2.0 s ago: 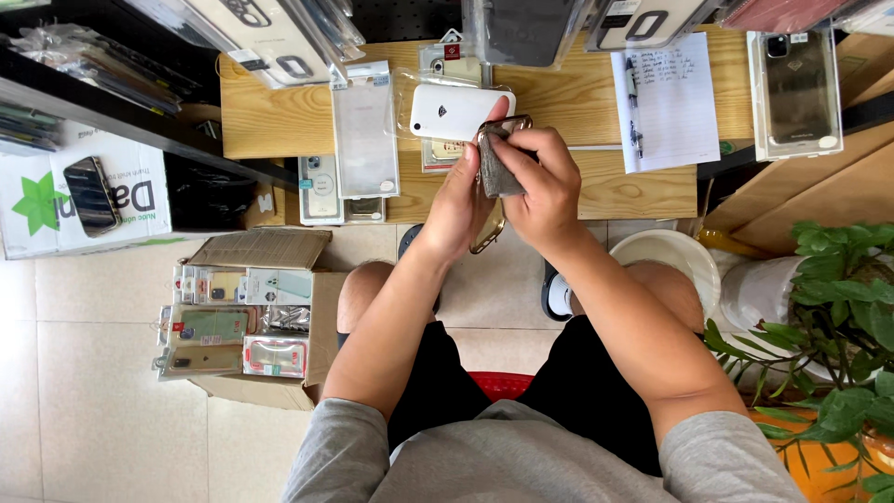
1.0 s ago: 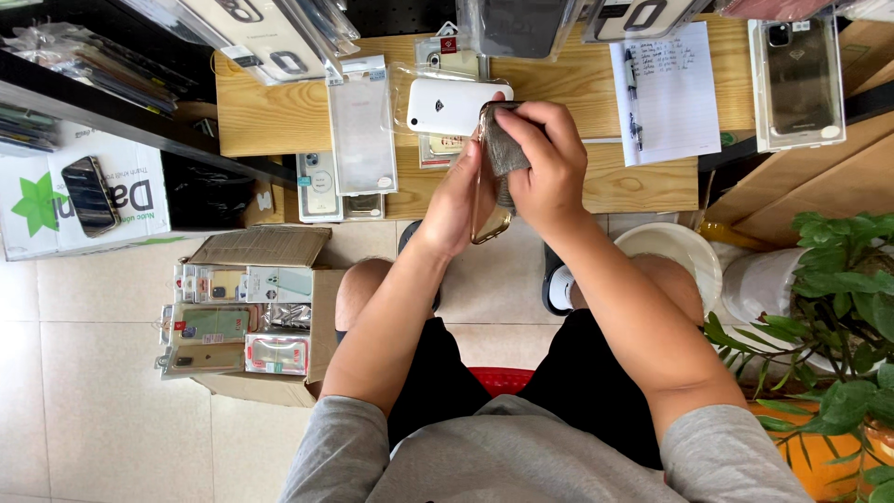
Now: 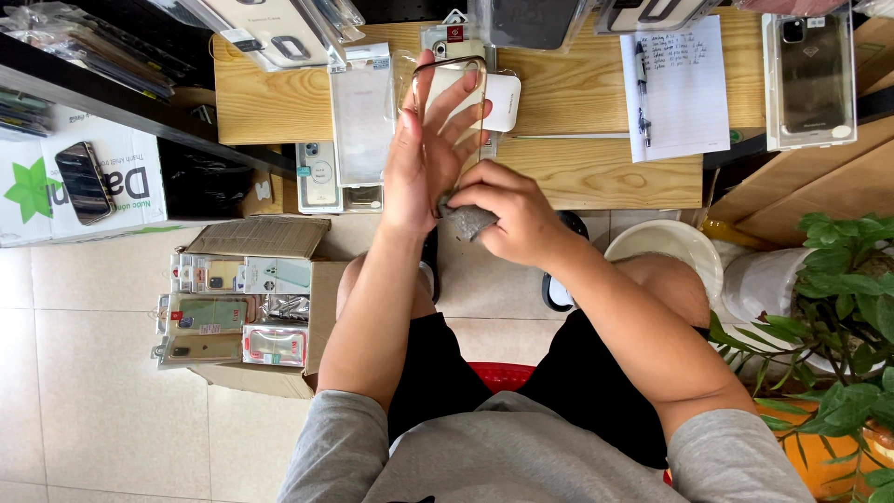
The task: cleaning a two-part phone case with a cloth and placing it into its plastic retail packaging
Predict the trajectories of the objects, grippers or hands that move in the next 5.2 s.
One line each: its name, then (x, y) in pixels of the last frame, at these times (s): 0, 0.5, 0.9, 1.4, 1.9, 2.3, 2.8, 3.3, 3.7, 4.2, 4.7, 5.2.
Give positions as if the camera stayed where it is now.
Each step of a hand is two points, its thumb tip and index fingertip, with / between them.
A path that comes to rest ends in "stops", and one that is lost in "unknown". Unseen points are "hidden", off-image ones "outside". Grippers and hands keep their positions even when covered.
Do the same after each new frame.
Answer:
clear phone case with gold rim: (451, 134) (443, 134) (464, 138) (457, 130) (496, 149) (433, 129) (436, 134) (517, 163) (509, 162) (463, 146) (509, 167) (508, 183)
gray cleaning cloth: (469, 219) (471, 198) (485, 187) (481, 194) (506, 162) (496, 190) (546, 152) (518, 152) (509, 145) (461, 213) (501, 160) (511, 152)
left hand: (407, 114)/(427, 56) (403, 114)/(417, 57) (430, 127)/(445, 67) (426, 123)/(431, 62) (471, 145)/(484, 85) (384, 126)/(411, 67) (379, 116)/(416, 65) (489, 136)/(518, 90) (476, 133)/(508, 91) (416, 117)/(438, 61) (472, 143)/(494, 107) (477, 146)/(500, 110)
right hand: (485, 214)/(449, 203) (491, 199)/(468, 184) (497, 175)/(479, 161) (486, 187)/(473, 173) (517, 152)/(507, 134) (487, 169)/(489, 158) (570, 106)/(566, 109) (521, 143)/(514, 133) (507, 130)/(512, 117) (474, 195)/(455, 195) (505, 144)/(491, 139) (517, 138)/(502, 135)

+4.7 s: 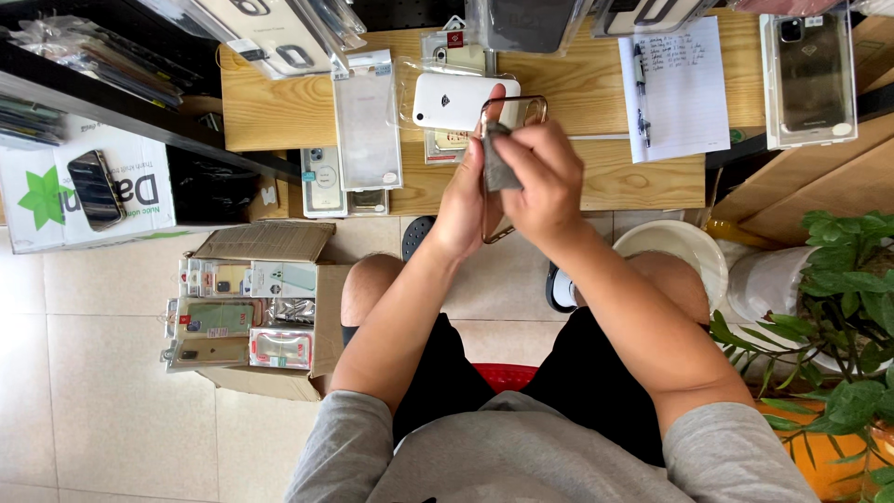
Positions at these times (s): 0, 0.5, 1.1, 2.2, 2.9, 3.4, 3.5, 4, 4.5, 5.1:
clear phone case with gold rim: (508, 168) (508, 184) (458, 158) (492, 161) (505, 165) (509, 165) (505, 163) (462, 142) (462, 140) (485, 150)
gray cleaning cloth: (499, 161) (509, 153) (472, 235) (488, 183) (521, 141) (529, 146) (524, 144) (463, 226) (475, 206) (522, 155)
left hand: (471, 145)/(492, 109) (476, 148)/(499, 112) (405, 131)/(466, 86) (457, 129)/(480, 90) (482, 146)/(497, 90) (489, 156)/(504, 101) (483, 147)/(503, 92) (418, 117)/(445, 63) (429, 122)/(446, 67) (468, 138)/(479, 85)
right hand: (503, 144)/(488, 140) (514, 139)/(499, 136) (464, 225)/(458, 215) (491, 168)/(476, 164) (541, 128)/(521, 102) (554, 148)/(530, 102) (529, 129)/(516, 109) (485, 219)/(443, 214) (494, 204)/(471, 189) (522, 121)/(529, 116)

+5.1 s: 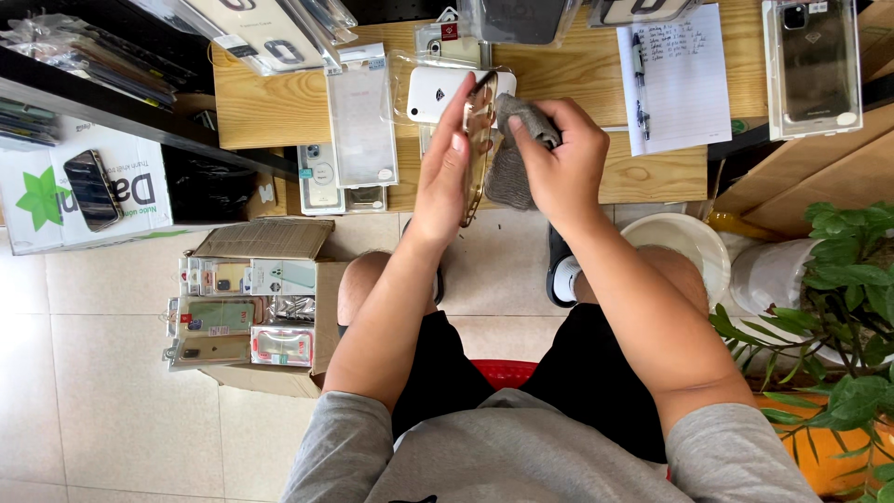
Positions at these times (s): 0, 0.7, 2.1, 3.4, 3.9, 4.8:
clear phone case with gold rim: (478, 147) (484, 145) (479, 148) (459, 138) (493, 153) (497, 178)
gray cleaning cloth: (517, 151) (502, 163) (499, 162) (491, 192) (516, 158) (500, 148)
left hand: (459, 136)/(471, 80) (464, 144)/(471, 84) (459, 150)/(461, 95) (438, 166)/(439, 95) (479, 160)/(476, 99) (475, 144)/(491, 100)
right hand: (516, 117)/(523, 111) (490, 136)/(497, 140) (486, 141)/(493, 138) (477, 162)/(483, 172) (512, 122)/(509, 125) (490, 130)/(486, 122)

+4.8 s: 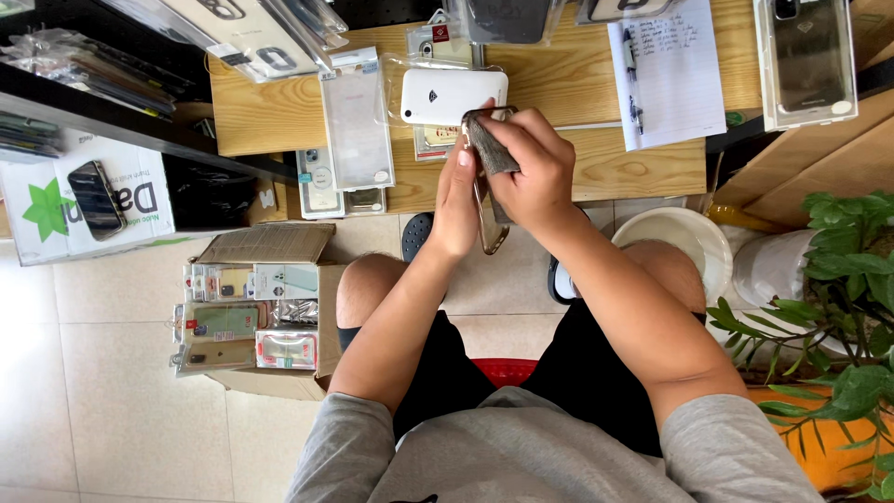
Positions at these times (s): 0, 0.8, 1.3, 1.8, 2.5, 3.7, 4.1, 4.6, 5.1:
clear phone case with gold rim: (490, 179) (458, 153) (476, 159) (483, 159) (453, 154) (484, 164) (493, 173) (493, 173) (460, 156)
gray cleaning cloth: (492, 149) (476, 177) (473, 168) (499, 142) (445, 202) (487, 162) (499, 137) (496, 140) (454, 207)
left hand: (467, 146)/(482, 102) (424, 144)/(450, 83) (444, 142)/(471, 96) (450, 145)/(478, 100) (403, 124)/(450, 82) (459, 133)/(487, 86) (472, 139)/(496, 95) (474, 137)/(496, 96) (415, 117)/(470, 84)
right hand: (481, 132)/(477, 124) (480, 174)/(470, 154) (473, 154)/(469, 143) (497, 124)/(501, 112) (468, 204)/(438, 189) (494, 151)/(474, 146) (513, 106)/(495, 100) (496, 118)/(493, 107) (452, 200)/(435, 205)

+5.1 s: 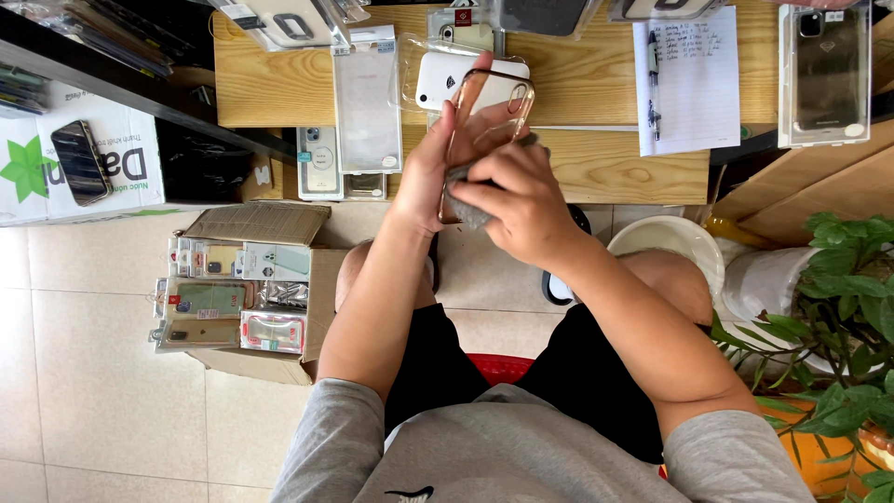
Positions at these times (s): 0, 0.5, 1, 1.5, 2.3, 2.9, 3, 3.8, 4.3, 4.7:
clear phone case with gold rim: (482, 147) (471, 137) (462, 126) (493, 142) (461, 135) (431, 127) (430, 130) (441, 135) (416, 118) (404, 117)
gray cleaning cloth: (471, 198) (469, 212) (483, 195) (519, 152) (493, 218) (538, 167) (561, 133) (578, 109) (562, 108) (578, 95)
left hand: (440, 101)/(499, 72) (430, 101)/(461, 49) (438, 104)/(449, 54) (493, 136)/(498, 81) (442, 157)/(445, 90) (377, 113)/(406, 56) (374, 107)/(414, 56) (386, 107)/(433, 115) (361, 91)/(404, 73) (349, 91)/(388, 66)
right hand: (469, 192)/(451, 195) (487, 205)/(459, 208) (486, 180)/(482, 175) (512, 127)/(512, 109) (465, 192)/(457, 189) (552, 131)/(549, 123) (591, 89)/(582, 76) (594, 77)/(587, 75) (561, 66)/(564, 47) (519, 91)/(525, 90)

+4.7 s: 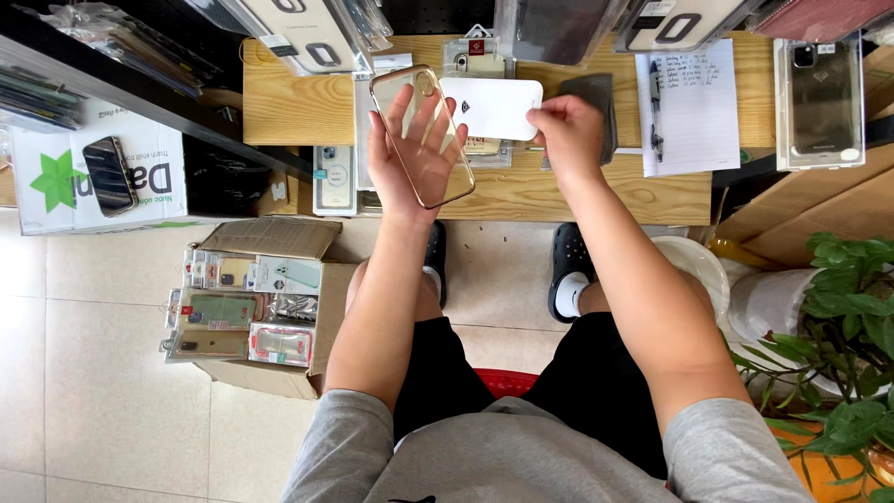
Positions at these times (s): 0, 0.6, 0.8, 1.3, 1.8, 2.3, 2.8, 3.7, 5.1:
clear phone case with gold rim: (422, 137) (433, 142) (440, 139) (467, 141) (495, 115) (481, 123) (412, 103) (447, 123) (476, 115)
white phone-shaped insert card: (489, 108) (448, 140) (450, 140) (473, 144) (498, 114) (483, 121) (414, 102) (448, 121) (477, 115)
clear plastic sleeve: (474, 109) (474, 109) (474, 109) (474, 109) (474, 109) (474, 109) (482, 109) (456, 101) (473, 108)
left hand: (373, 113)/(408, 90) (390, 115)/(418, 86) (420, 114)/(423, 87) (449, 124)/(452, 99) (481, 147)/(483, 118) (459, 137)/(462, 125) (406, 120)/(392, 83) (430, 136)/(442, 121) (464, 127)/(442, 95)
right hand: (528, 114)/(534, 113) (485, 186)/(482, 196) (480, 195)/(475, 205) (499, 169)/(506, 143) (520, 163)/(529, 114) (507, 168)/(516, 121) (521, 124)/(535, 116) (477, 187)/(480, 194) (509, 143)/(513, 128)

